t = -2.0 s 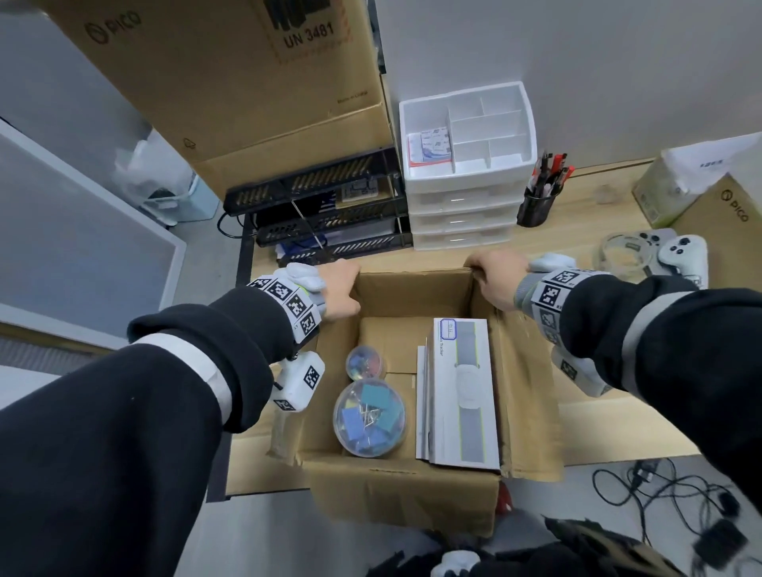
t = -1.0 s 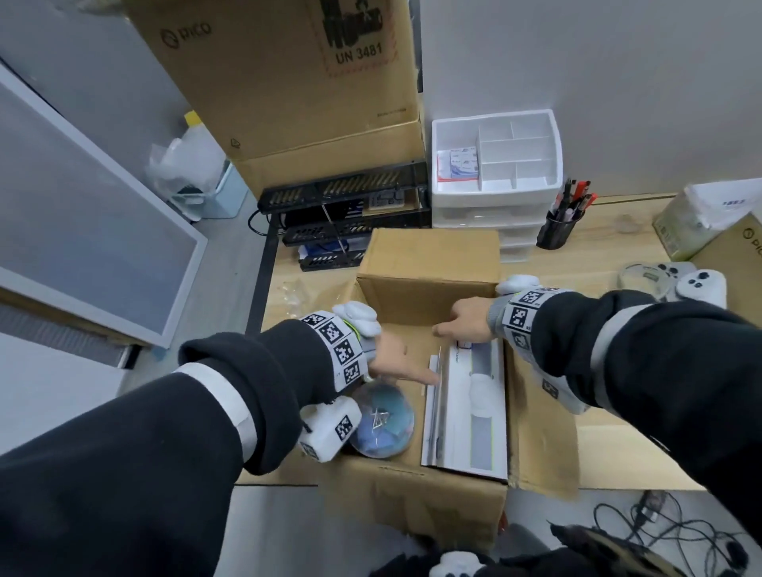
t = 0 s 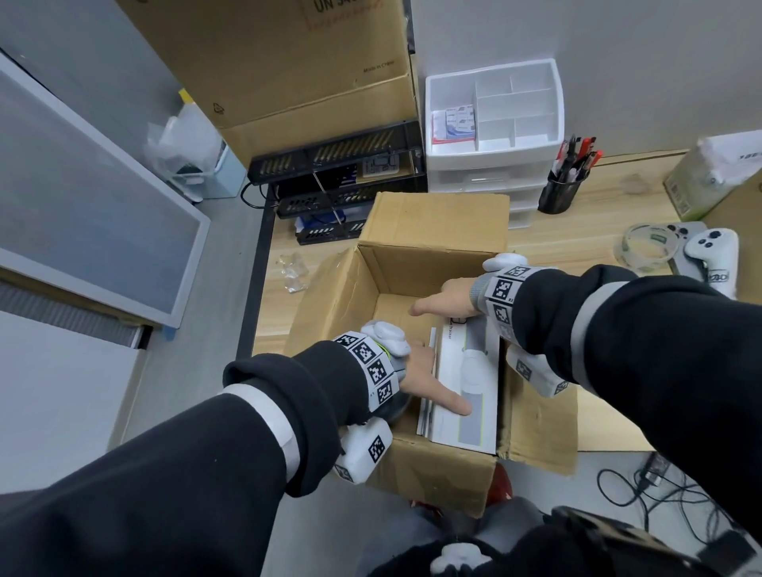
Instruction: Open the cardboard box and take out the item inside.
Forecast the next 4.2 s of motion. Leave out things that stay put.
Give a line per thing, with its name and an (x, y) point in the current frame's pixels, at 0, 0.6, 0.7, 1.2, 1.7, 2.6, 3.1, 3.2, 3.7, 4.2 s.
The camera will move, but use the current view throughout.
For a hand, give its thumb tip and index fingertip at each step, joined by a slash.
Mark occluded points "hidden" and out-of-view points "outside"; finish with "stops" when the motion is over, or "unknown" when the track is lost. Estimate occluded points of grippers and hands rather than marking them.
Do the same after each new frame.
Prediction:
stack of white boxes with gray watch picture: (464, 378) (468, 377) (469, 376) (453, 359) (477, 338) (483, 271) (389, 187) (371, 178) (358, 206) (368, 208)
left hand: (478, 410)/(431, 372) (479, 378)/(433, 346) (474, 371)/(442, 349) (459, 360)/(453, 360) (493, 344)/(481, 335) (479, 278)/(475, 283) (345, 177)/(326, 216) (335, 180)/(330, 210) (349, 214)/(347, 221) (364, 219)/(361, 229)
right hand: (410, 310)/(448, 319) (419, 306)/(449, 308) (420, 305)/(449, 307) (429, 282)/(461, 305) (504, 252)/(526, 284) (501, 217)/(492, 238) (417, 154)/(424, 171) (398, 151)/(407, 170) (384, 207)/(390, 215) (395, 218)/(397, 218)

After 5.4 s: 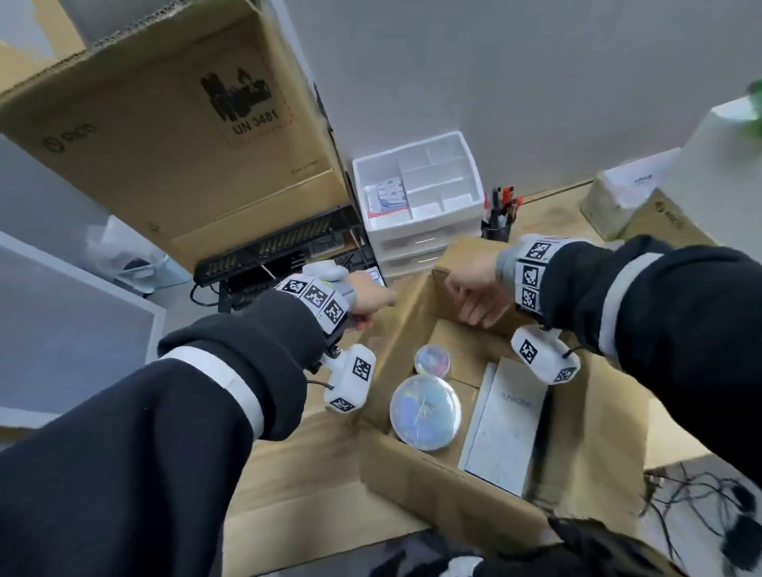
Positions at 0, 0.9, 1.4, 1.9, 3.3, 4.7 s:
white and blue Anker boxes: (504, 425) (504, 425) (494, 420) (493, 416) (328, 268) (320, 281)
left hand: (390, 299)/(377, 311) (504, 398)/(485, 388) (502, 394)/(479, 377) (491, 390)/(485, 387) (302, 265)/(304, 284) (293, 301)/(291, 323)
right hand: (455, 297)/(456, 308) (503, 342)/(505, 347) (507, 361)/(507, 363) (498, 367)/(497, 375) (348, 243)/(356, 250) (380, 248)/(377, 250)

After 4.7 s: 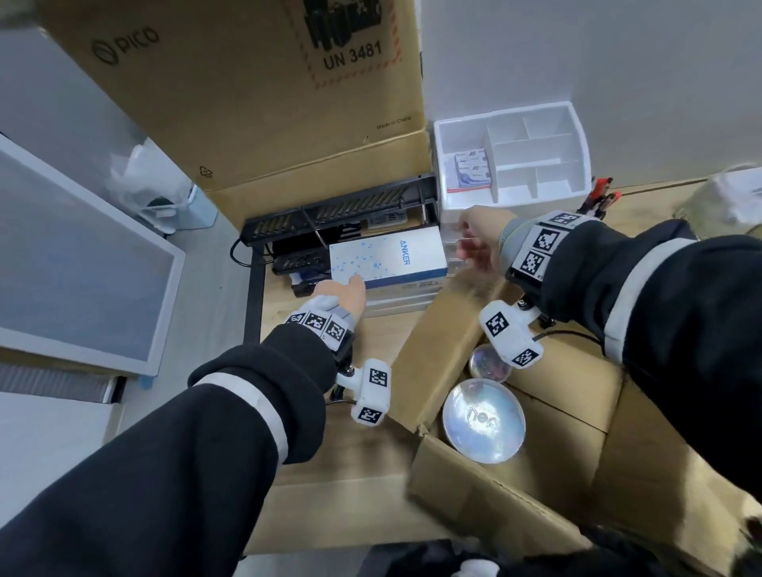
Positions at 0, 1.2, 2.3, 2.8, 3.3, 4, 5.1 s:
large clear tub of binder clips: (483, 420) (483, 420) (489, 414) (532, 330) (499, 287) (485, 286) (414, 316)
small clear tub of colored clips: (488, 364) (488, 364) (488, 364) (488, 364) (488, 364) (487, 363) (441, 265)
left hand: (351, 278)/(347, 303) (483, 330)/(487, 327) (486, 344)/(477, 335) (572, 349)/(542, 280) (528, 283)/(495, 243) (499, 279)/(472, 250) (442, 344)/(419, 269)
right hand: (464, 233)/(462, 236) (513, 403)/(524, 406) (511, 452)/(502, 383) (537, 318)/(543, 307) (544, 283)/(547, 295) (484, 371)/(500, 373) (427, 276)/(447, 259)

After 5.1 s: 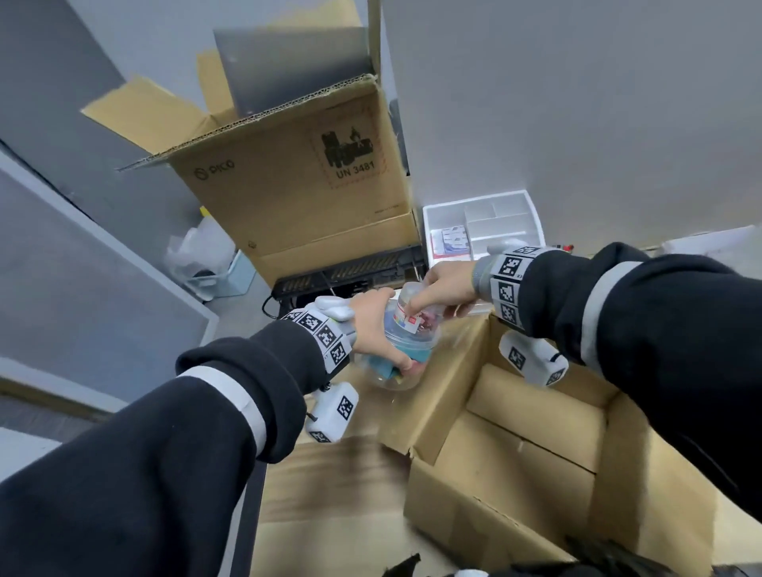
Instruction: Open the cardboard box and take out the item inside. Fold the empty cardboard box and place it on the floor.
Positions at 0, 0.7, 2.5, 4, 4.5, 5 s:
brown SF cardboard box: (530, 446) (530, 446) (530, 446) (556, 449) (593, 444) (601, 461)
large clear tub of binder clips: (399, 351) (331, 403) (309, 357) (336, 367) hidden hidden
small clear tub of colored clips: (418, 309) (323, 365) (303, 334) (337, 349) hidden hidden
left hand: (416, 367)/(402, 313) (351, 417)/(321, 382) (322, 385)/(286, 366) (471, 391)/(464, 380) (469, 372)/(469, 362) (485, 378)/(479, 363)
right hand: (402, 314)/(422, 305) (323, 384)/(341, 358) (322, 359)/(321, 346) (521, 462)/(526, 465) (508, 468)/(522, 466) (551, 432)/(550, 425)

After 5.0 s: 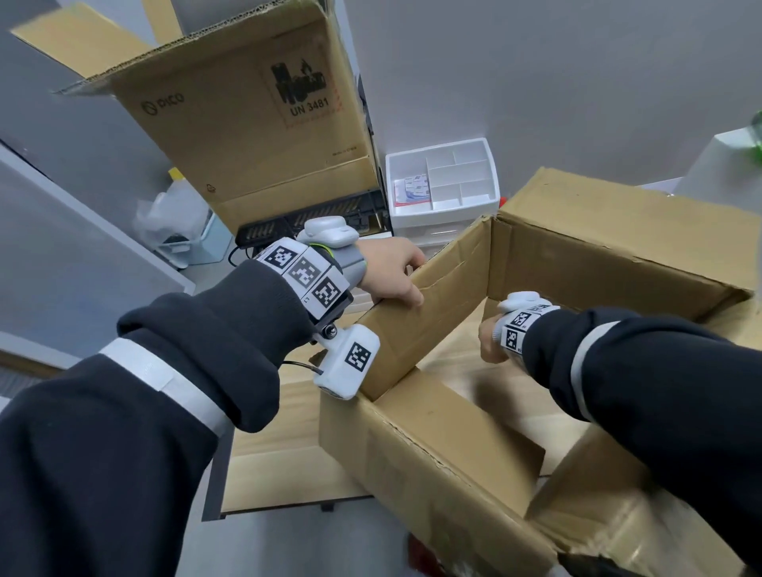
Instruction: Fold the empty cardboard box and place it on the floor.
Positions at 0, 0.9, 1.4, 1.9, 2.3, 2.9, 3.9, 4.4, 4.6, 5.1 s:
brown SF cardboard box: (536, 381) (493, 410) (452, 371) (423, 371) (432, 370) (440, 374) (419, 361) (418, 351) (413, 340) (399, 335)
left hand: (426, 298)/(423, 287) (402, 314)/(400, 311) (374, 298)/(369, 298) (359, 299)/(363, 308) (344, 289)/(308, 310) (334, 321)/(309, 325) (298, 271)/(311, 261) (306, 281)/(318, 268) (304, 274)/(319, 259) (293, 251)/(305, 236)
right hand: (491, 354)/(493, 350) (458, 375)/(448, 370) (438, 324)/(441, 274) (441, 311)/(437, 296) (451, 300)/(450, 292) (464, 315)/(456, 304) (434, 284)/(440, 285) (431, 272)/(447, 271) (454, 313)/(449, 253) (474, 303)/(455, 264)

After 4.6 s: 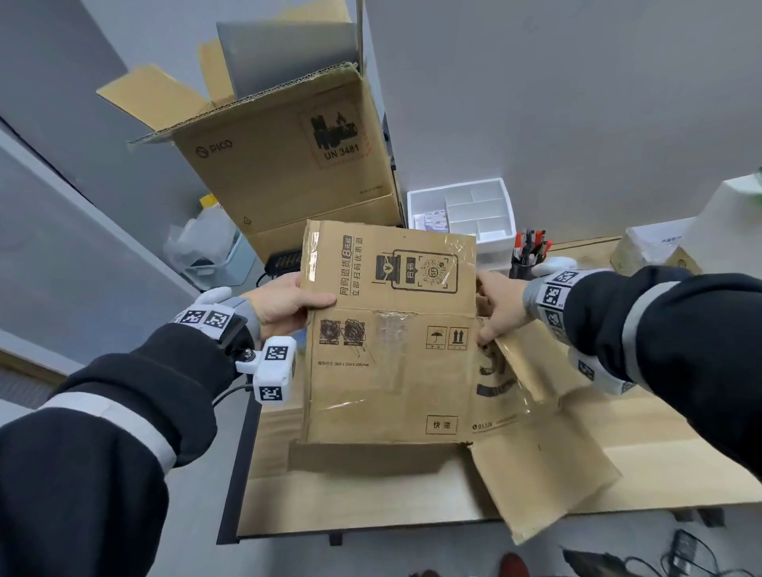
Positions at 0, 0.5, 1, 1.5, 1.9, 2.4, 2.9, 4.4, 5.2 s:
brown SF cardboard box: (435, 369) (421, 363) (412, 361) (402, 361) (393, 353) (407, 343) (410, 341) (392, 381) (374, 376)
left hand: (333, 302)/(347, 288) (324, 281)/(335, 267) (320, 278)/(332, 265) (317, 270)/(321, 265) (290, 247)/(305, 250) (287, 225)/(306, 233) (285, 223)/(305, 233) (370, 265)/(398, 318) (361, 358)/(362, 335)
right hand: (474, 344)/(469, 286) (494, 335)/(475, 296) (486, 273)/(501, 231) (469, 304)/(485, 271) (493, 313)/(479, 257) (530, 333)/(495, 308) (510, 341)/(480, 318) (432, 274)/(426, 270) (413, 292)/(415, 279)

